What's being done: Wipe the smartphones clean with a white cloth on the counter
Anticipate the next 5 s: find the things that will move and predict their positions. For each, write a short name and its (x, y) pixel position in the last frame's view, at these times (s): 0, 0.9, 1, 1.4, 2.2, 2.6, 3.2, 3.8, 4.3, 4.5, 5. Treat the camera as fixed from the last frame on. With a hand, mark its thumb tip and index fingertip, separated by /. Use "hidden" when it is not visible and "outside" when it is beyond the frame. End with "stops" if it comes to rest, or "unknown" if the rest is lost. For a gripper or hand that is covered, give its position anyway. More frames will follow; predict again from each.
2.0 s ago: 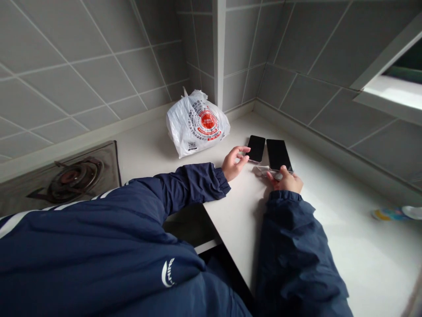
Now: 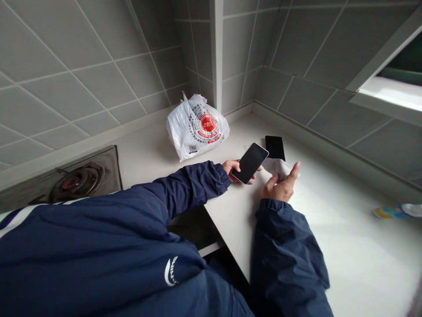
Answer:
white cloth: (280, 170) (262, 164) (259, 164) (247, 168) (249, 168) (251, 168) (245, 165) (245, 166) (249, 170) (247, 166) (249, 165)
right hand: (274, 175)/(297, 165) (250, 173)/(256, 161) (243, 175)/(249, 162) (231, 184)/(233, 170) (237, 180)/(244, 168) (232, 181)/(239, 167) (234, 180)/(233, 169) (234, 180)/(235, 169) (236, 180)/(236, 171) (229, 182)/(236, 167) (230, 182)/(238, 165)

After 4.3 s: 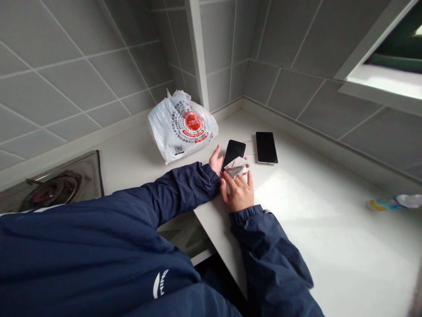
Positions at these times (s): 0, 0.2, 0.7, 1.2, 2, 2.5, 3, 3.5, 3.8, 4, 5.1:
pink smartphone: (233, 157) (237, 157) (241, 158) (242, 171) (240, 168) (238, 159) (242, 162) (242, 171) (243, 164) (242, 163) (236, 158)
white cloth: (236, 168) (234, 164) (236, 163) (267, 162) (268, 164) (234, 164) (241, 162) (270, 167) (247, 160) (233, 164) (241, 166)
left hand: (220, 147)/(243, 150) (221, 147)/(245, 150) (226, 150)/(251, 156) (236, 156)/(253, 153) (233, 154)/(252, 154) (224, 147)/(246, 152) (227, 150)/(248, 154) (233, 157)/(253, 156) (228, 152)/(250, 156) unknown
right hand: (223, 180)/(223, 171) (215, 183)/(222, 166) (216, 183)/(224, 164) (235, 173)/(257, 156) (236, 173)/(257, 157) (221, 180)/(221, 170) (225, 178)/(228, 165) (239, 172)/(263, 156) (223, 178)/(233, 160) (218, 181)/(221, 167) (227, 179)/(228, 167)

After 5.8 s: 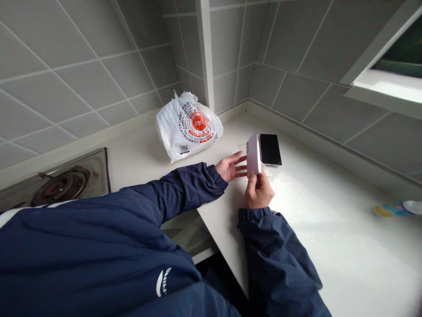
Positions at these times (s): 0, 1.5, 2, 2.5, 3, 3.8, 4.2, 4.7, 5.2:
pink smartphone: (254, 156) (236, 158) (239, 158) (243, 158) (242, 158) (243, 158) (243, 159) (244, 159) (245, 162)
white cloth: (266, 173) (251, 169) (246, 166) (241, 165) (243, 166) (241, 166) (243, 166) stops
left hand: (239, 156)/(245, 152) (223, 147)/(246, 149) (226, 147)/(249, 152) (230, 150)/(254, 155) stops
right hand: (253, 173)/(256, 164) (228, 179)/(238, 164) (226, 180)/(237, 164) (222, 182)/(232, 163) (225, 182)/(234, 164) (225, 182)/(231, 166) (225, 181)/(234, 163) stops

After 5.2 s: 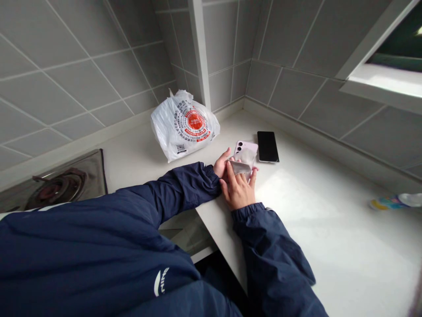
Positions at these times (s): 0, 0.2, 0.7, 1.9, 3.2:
pink smartphone: (242, 160) (242, 161) (241, 161) (239, 170) (241, 156)
white cloth: (242, 163) (256, 162) (255, 162) (254, 159) (243, 167)
right hand: (223, 179)/(230, 161) (232, 175)/(244, 158) (232, 175)/(242, 158) (231, 177)/(239, 157) (224, 180)/(231, 160)

